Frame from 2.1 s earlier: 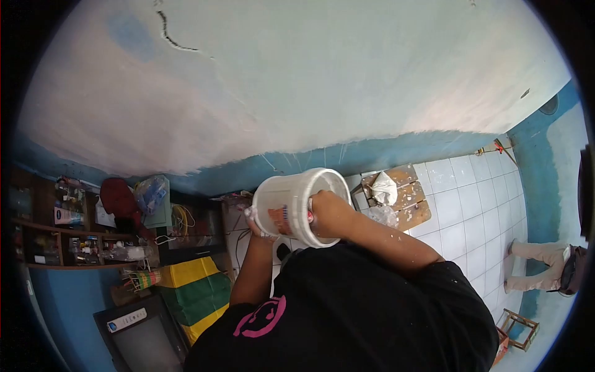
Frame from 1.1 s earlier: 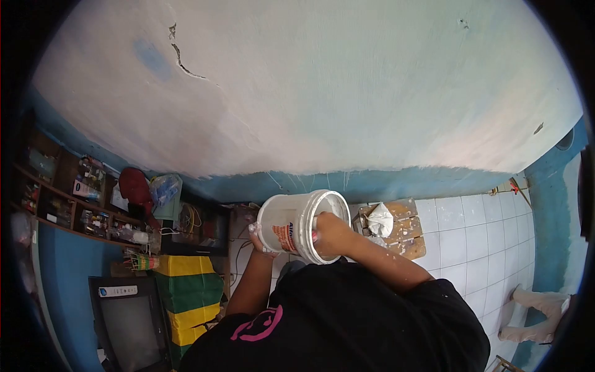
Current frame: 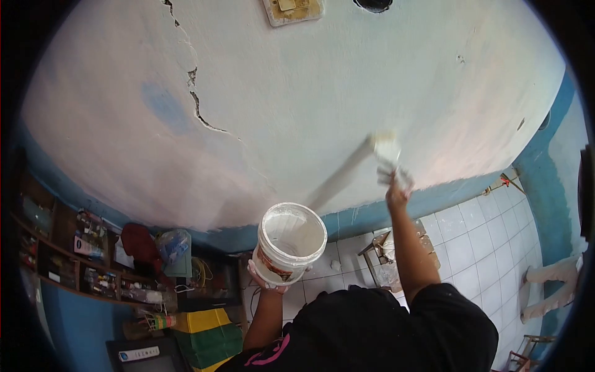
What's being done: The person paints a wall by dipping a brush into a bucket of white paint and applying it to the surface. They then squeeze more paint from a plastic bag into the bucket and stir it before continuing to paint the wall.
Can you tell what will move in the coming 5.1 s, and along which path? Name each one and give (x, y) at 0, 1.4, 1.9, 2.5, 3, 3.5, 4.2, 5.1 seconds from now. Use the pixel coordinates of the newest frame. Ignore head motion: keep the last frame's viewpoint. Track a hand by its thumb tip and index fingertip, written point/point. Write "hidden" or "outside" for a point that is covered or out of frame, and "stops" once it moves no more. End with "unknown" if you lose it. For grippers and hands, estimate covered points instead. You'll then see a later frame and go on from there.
white plastic paint bucket: (288, 244) (399, 227) (398, 224) (387, 220) (405, 225) (471, 195) (484, 183) (489, 183)
wide paintbrush with red handle: (390, 156) (439, 168) (444, 161) (448, 143) (501, 133) (491, 167) (502, 141) (507, 139)
left hand: (252, 260)/(277, 235) (380, 249)/(389, 221) (375, 244)/(382, 216) (354, 235)/(363, 214) (379, 241)/(388, 216) (469, 195)/(468, 189) (483, 180)/(477, 174) (488, 184)/(482, 176)
right hand: (393, 168)/(392, 164) (445, 161)/(439, 159) (448, 167)/(444, 161) (454, 153)/(451, 144) (508, 135)/(502, 129) (493, 161)/(490, 160) (506, 147)/(505, 147) (510, 146)/(507, 145)

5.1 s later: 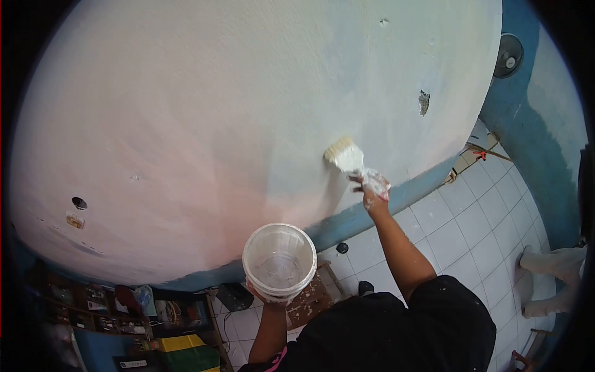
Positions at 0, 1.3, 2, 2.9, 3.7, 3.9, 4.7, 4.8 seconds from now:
white plastic paint bucket: (279, 262) (314, 251) (373, 207) hidden hidden hidden (458, 154) (457, 152)
wide paintbrush with red handle: (352, 163) (424, 105) (420, 115) (459, 109) (461, 146) (500, 51) (476, 110) (478, 129)
left hand: (245, 276)/(270, 253) (292, 260)/(319, 237) (351, 217)/(375, 193) unknown
right hand: (358, 175)/(356, 172) (429, 122)/(425, 120) (429, 130)/(424, 128) (466, 119)/(466, 118) (467, 136)/(462, 137) (513, 64)/(505, 60) (481, 119)/(479, 118) (479, 128)/(476, 128)

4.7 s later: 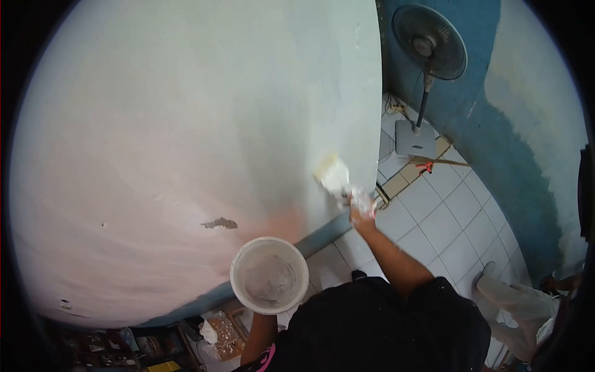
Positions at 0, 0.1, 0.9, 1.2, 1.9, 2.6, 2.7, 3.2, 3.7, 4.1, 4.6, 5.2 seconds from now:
white plastic paint bucket: (270, 275) (269, 274) (257, 275) (238, 286) (208, 308) (208, 304) (211, 303) (245, 290) (262, 281) (263, 280) hidden hidden
wide paintbrush with red handle: (339, 182) (349, 204) (327, 160) (312, 226) (199, 318) (204, 324) (209, 321) (335, 248) (330, 162) (349, 143) (341, 169) (321, 150)
left hand: (246, 274)/(268, 255) (245, 274)/(268, 255) (238, 273)/(262, 259) (204, 277)/(227, 264) (179, 309)/(195, 290) (180, 313)/(190, 292) (181, 312)/(192, 292) (205, 301)/(219, 283) (249, 286)/(241, 276) (222, 293)/(240, 271) unknown
right hand: (346, 197)/(345, 193) (351, 203)/(347, 202) (339, 179)/(333, 178) (332, 250)/(329, 244) (199, 326)/(200, 318) (207, 333)/(211, 316) (214, 332)/(218, 314) (342, 244)/(338, 240) (352, 181)/(351, 173) (365, 159)/(361, 146) (354, 175)/(352, 166) (340, 166)/(335, 155)

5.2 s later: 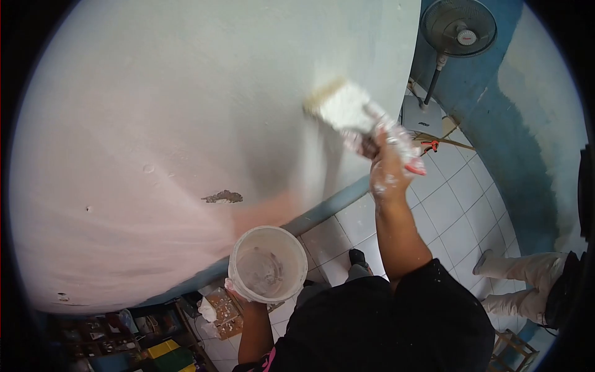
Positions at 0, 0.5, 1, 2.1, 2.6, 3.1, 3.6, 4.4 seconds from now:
white plastic paint bucket: hidden hidden hidden (230, 304) (213, 310) (200, 317) (201, 335) (207, 319)
wide paintbrush with red handle: (355, 113) (345, 138) (340, 154) (213, 325) (193, 325) (176, 337) (194, 339) hidden
right hand: (378, 134)/(370, 121) (360, 147)/(353, 140) (355, 159)/(351, 153) (220, 334)/(217, 321) (187, 332)/(189, 330) (184, 346)/(179, 338) (202, 348)/(200, 343) (195, 329)/(190, 317)

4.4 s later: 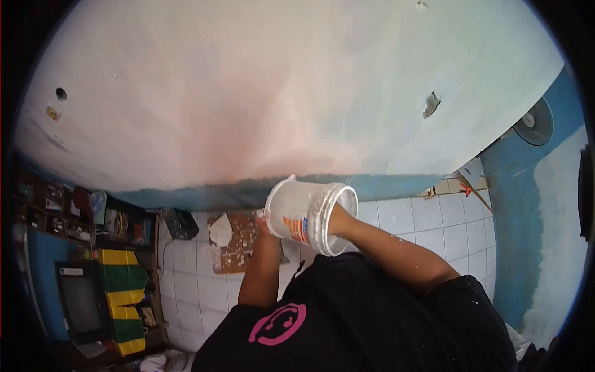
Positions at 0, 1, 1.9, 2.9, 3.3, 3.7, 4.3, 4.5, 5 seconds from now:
white plastic paint bucket: (310, 216) (345, 180) (416, 157) (430, 160) (444, 155) (438, 160) (426, 175) (413, 177) (337, 195)
wide paintbrush with red handle: hidden (477, 134) (497, 129) (480, 167) (493, 146) (462, 208) (449, 184) (463, 163) (456, 164)
left hand: (248, 203)/(279, 183) (305, 185)/(321, 173) (413, 155)/(419, 157) (427, 150)/(432, 155) (440, 144)/(447, 150) (435, 146)/(442, 151) (421, 157)/(428, 161) (406, 158)/(417, 162) (305, 175)/(333, 172)
right hand: (300, 220)/(297, 201) (488, 135)/(484, 133) (503, 144)/(497, 136) (483, 166)/(480, 166) (497, 161)/(494, 157) (467, 208)/(463, 207) (452, 182)/(449, 181) (466, 164)/(464, 163) (472, 189)/(463, 174)

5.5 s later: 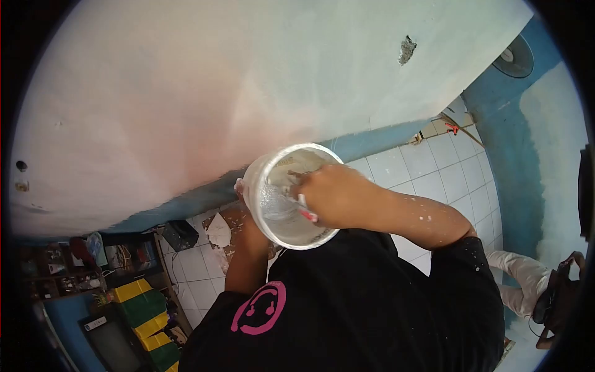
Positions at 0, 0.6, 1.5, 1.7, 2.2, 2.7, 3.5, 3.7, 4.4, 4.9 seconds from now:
white plastic paint bucket: (288, 195) (266, 209) (275, 214) (284, 205) (271, 232) (235, 254) hidden hidden hidden hidden
wide paintbrush with red handle: (298, 193) (260, 214) (286, 227) (298, 211) (291, 236) (217, 279) (123, 312) (113, 333) (111, 332) (69, 350)
left hand: (237, 182)/(268, 164) (216, 204)/(245, 178) (216, 222)/(237, 193) (229, 228)/(249, 198) (224, 247)/(244, 214) (188, 263)/(206, 236) unknown
right hand: (310, 209)/(304, 193) (276, 237)/(273, 223) (287, 240)/(282, 225) (293, 234)/(288, 216) (289, 249)/(280, 237) (222, 288)/(213, 276) (135, 326)/(125, 310) (129, 349)/(116, 332) (122, 345)/(115, 331) (85, 366)/(74, 355)

